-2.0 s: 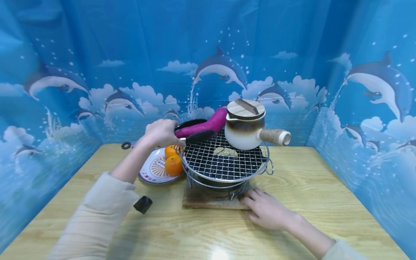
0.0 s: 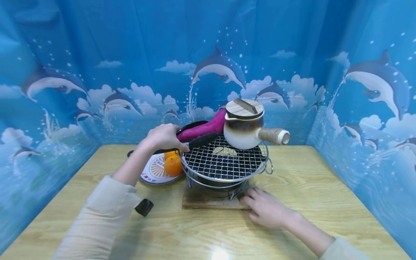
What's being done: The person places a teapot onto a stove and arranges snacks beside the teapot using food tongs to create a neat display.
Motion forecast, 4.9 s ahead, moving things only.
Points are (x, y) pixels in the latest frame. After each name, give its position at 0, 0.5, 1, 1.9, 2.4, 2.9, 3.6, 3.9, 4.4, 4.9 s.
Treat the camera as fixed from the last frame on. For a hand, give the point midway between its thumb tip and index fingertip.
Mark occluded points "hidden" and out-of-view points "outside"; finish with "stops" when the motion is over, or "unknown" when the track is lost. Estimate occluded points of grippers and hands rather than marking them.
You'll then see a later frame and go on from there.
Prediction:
black and steel food tongs: (179, 140) (173, 139) (158, 139) (135, 143) (130, 153) (134, 162) (138, 171) (142, 172) (146, 174) (148, 174)
left hand: (183, 139) (178, 137) (164, 134) (142, 137) (137, 148) (141, 167) (144, 177) (146, 179) (149, 178) (150, 177)

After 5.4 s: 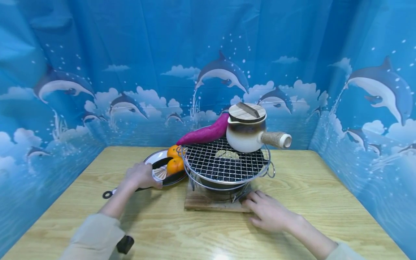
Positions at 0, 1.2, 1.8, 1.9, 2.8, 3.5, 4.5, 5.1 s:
black and steel food tongs: (153, 176) (151, 175) (145, 173) (143, 172) (133, 164) (133, 159) (131, 154) (132, 151)
orange: (176, 167) (174, 164) (169, 158) (168, 157) (161, 147) (162, 140) (161, 133) (164, 130)
left hand: (155, 181) (154, 181) (148, 175) (147, 176) (139, 163) (139, 156) (136, 150) (139, 148)

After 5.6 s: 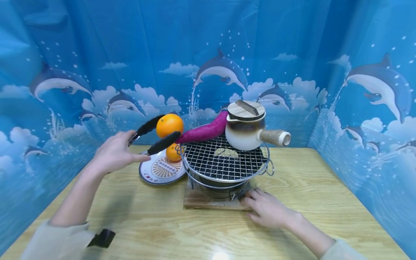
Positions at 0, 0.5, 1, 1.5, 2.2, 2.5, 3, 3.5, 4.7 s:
black and steel food tongs: (135, 149) (143, 149) (151, 152) (159, 153) (176, 157) (184, 159) (195, 160) (209, 163) (214, 163)
orange: (170, 127) (179, 130) (190, 135) (200, 137) (218, 143) (227, 147) (239, 151) (250, 155) (253, 156)
left hand: (143, 144) (150, 144) (159, 148) (168, 150) (183, 154) (191, 156) (204, 158) (216, 162) (221, 163)

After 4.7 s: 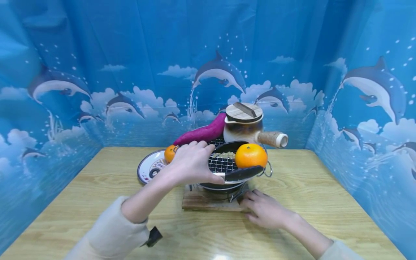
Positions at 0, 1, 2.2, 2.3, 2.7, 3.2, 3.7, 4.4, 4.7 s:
black and steel food tongs: (212, 165) (211, 165) (194, 164) (193, 163) (187, 160) (173, 155) (159, 149) (147, 145) (142, 146)
left hand: (219, 165) (218, 165) (203, 164) (201, 163) (196, 157) (181, 148) (168, 143) (155, 139) (149, 139)

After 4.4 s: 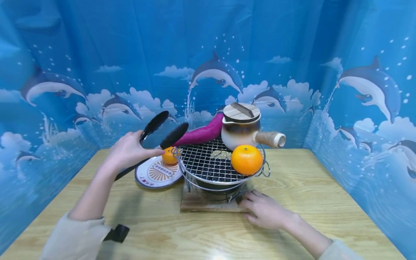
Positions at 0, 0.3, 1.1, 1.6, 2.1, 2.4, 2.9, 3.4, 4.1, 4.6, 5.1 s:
black and steel food tongs: (144, 147) (139, 147) (134, 153) (135, 158) (140, 162) (144, 163) (148, 166) (150, 167) stops
left hand: (152, 141) (147, 140) (139, 148) (140, 158) (146, 164) (148, 163) (152, 167) (153, 170) stops

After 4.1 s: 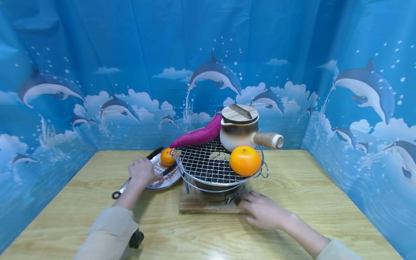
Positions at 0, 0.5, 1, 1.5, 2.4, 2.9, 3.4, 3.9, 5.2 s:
black and steel food tongs: (150, 169) (151, 169) (152, 169) (151, 169) (137, 163) (125, 158) (123, 152) (125, 147) (144, 145)
orange: (168, 157) (168, 157) (168, 157) (168, 157) (158, 145) (149, 139) (147, 131) (150, 124) (182, 124)
left hand: (152, 172) (153, 172) (155, 172) (154, 172) (140, 164) (128, 156) (126, 149) (129, 144) (152, 142)

